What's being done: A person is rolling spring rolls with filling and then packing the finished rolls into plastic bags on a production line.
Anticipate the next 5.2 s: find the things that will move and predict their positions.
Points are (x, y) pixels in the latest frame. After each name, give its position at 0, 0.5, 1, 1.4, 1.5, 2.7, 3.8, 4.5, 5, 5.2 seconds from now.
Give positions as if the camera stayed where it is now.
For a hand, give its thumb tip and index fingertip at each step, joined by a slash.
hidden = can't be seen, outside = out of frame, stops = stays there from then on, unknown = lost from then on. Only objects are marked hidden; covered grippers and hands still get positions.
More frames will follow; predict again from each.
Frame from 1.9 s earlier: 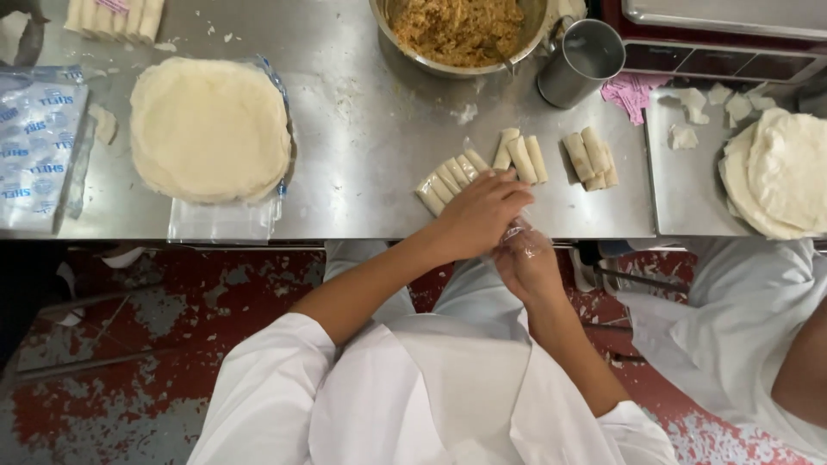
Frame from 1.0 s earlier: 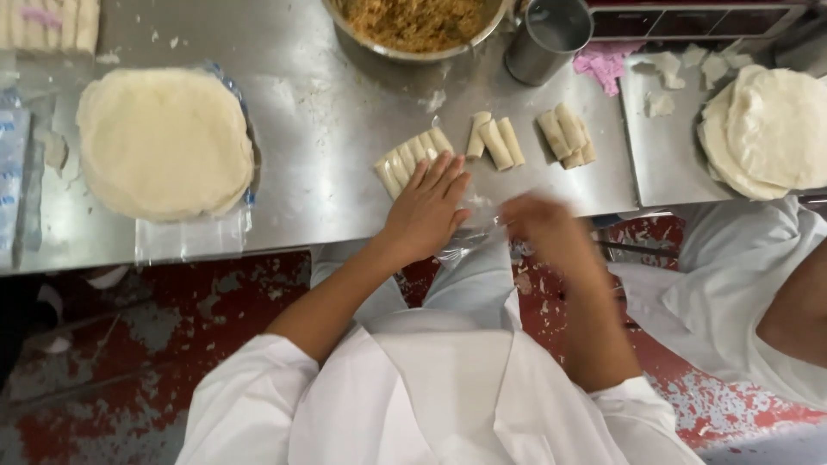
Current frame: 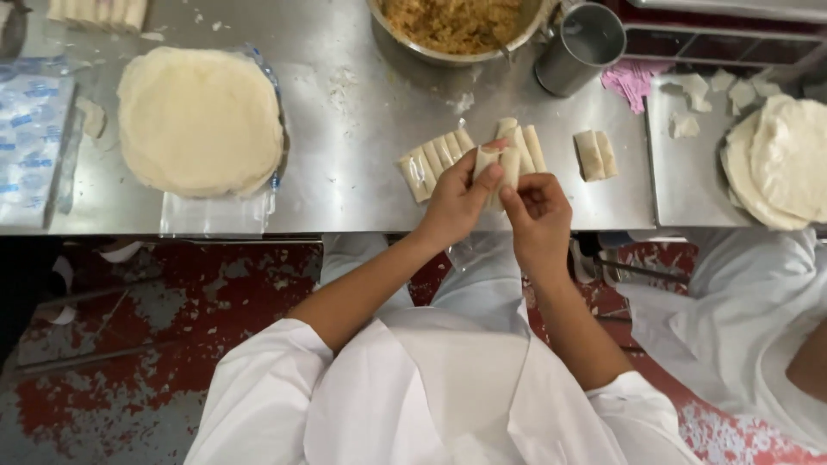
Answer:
pair of spring rolls: (498, 171) (506, 174) (463, 179) (453, 177) (465, 177) (459, 175) (556, 255) (457, 217) (438, 206) (438, 206)
single spring roll: (522, 150) (522, 150) (522, 150) (527, 143) (522, 157) (482, 175) (567, 236) (474, 212) (455, 202) (455, 202)
single spring roll: (535, 150) (535, 150) (535, 150) (535, 150) (535, 150) (504, 170) (577, 226) (490, 209) (469, 200) (469, 200)
left hand: (495, 161)/(501, 136) (492, 169)/(500, 141) (476, 166)/(480, 159) (471, 164)/(470, 156) (479, 163)/(482, 157) (490, 166)/(482, 160) (498, 250)/(506, 227) (487, 249)/(481, 249) (480, 253)/(475, 253) (480, 247)/(485, 235)
right hand: (505, 185)/(517, 179) (509, 188)/(527, 165) (494, 194)/(495, 176) (533, 150)/(531, 156) (533, 163)/(523, 163) (506, 176)/(507, 168) (584, 247)/(584, 221) (488, 243)/(500, 220) (475, 248)/(481, 210) (485, 245)/(482, 216)

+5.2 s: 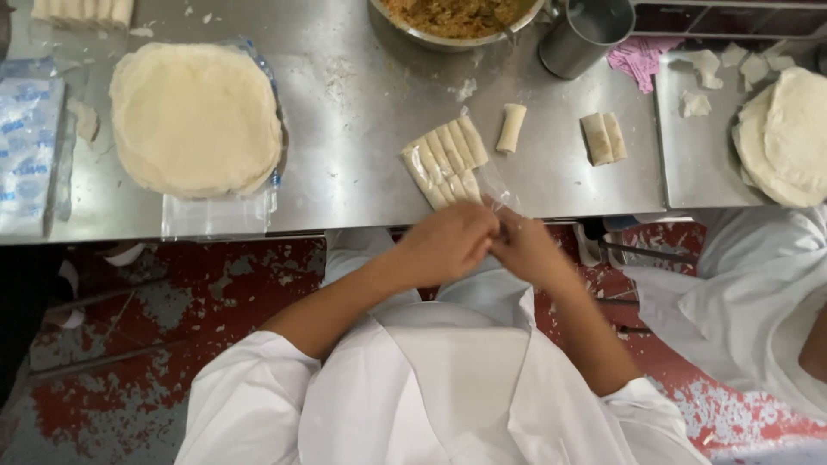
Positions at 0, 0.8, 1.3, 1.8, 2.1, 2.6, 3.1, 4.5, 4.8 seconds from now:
single spring roll: (597, 139) (580, 135) (570, 143) (474, 173) (484, 180) (483, 177) (483, 190) hidden hidden
single spring roll: (615, 137) (615, 137) (615, 137) (603, 133) (602, 129) (499, 162) (496, 179) (487, 204) (487, 204)
left hand: (487, 239)/(490, 226) (492, 187)/(492, 155) (500, 180)/(499, 160) (482, 170)/(477, 150) (488, 172)/(476, 141) (487, 172)/(474, 131) (495, 184)/(484, 130) (527, 222)/(535, 228) (524, 228)/(532, 232)
right hand: (491, 235)/(486, 206) (577, 147)/(579, 143) (570, 148)/(578, 145) (599, 132)/(627, 126) (588, 137)/(607, 134) (509, 168)/(511, 158) (477, 203)/(499, 153) (516, 242)/(531, 246) (527, 207)/(536, 194)

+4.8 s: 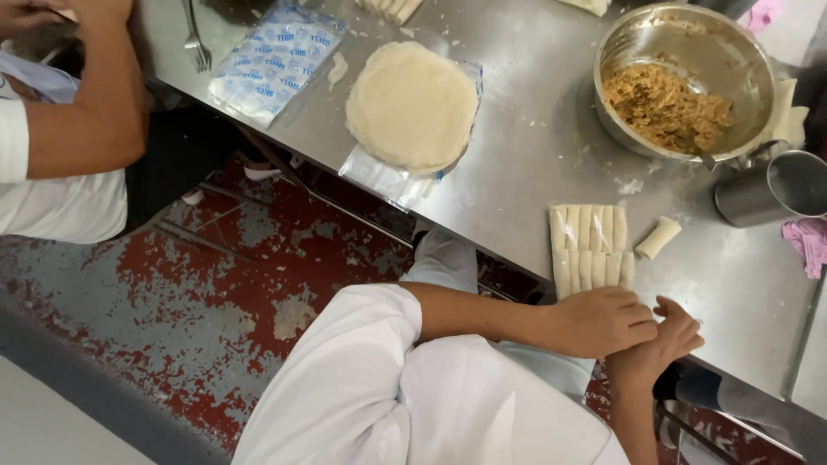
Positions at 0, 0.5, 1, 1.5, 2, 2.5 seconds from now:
left hand: (631, 325)/(637, 332) (548, 296)/(577, 288) (579, 285)/(587, 291) (546, 293)/(581, 294) (538, 312)/(565, 285) (545, 317)/(594, 299)
right hand: (640, 310)/(658, 302) (610, 324)/(618, 285) (598, 312)/(615, 315) (600, 320)/(616, 313) (609, 330)/(625, 291) (650, 337)/(669, 299)

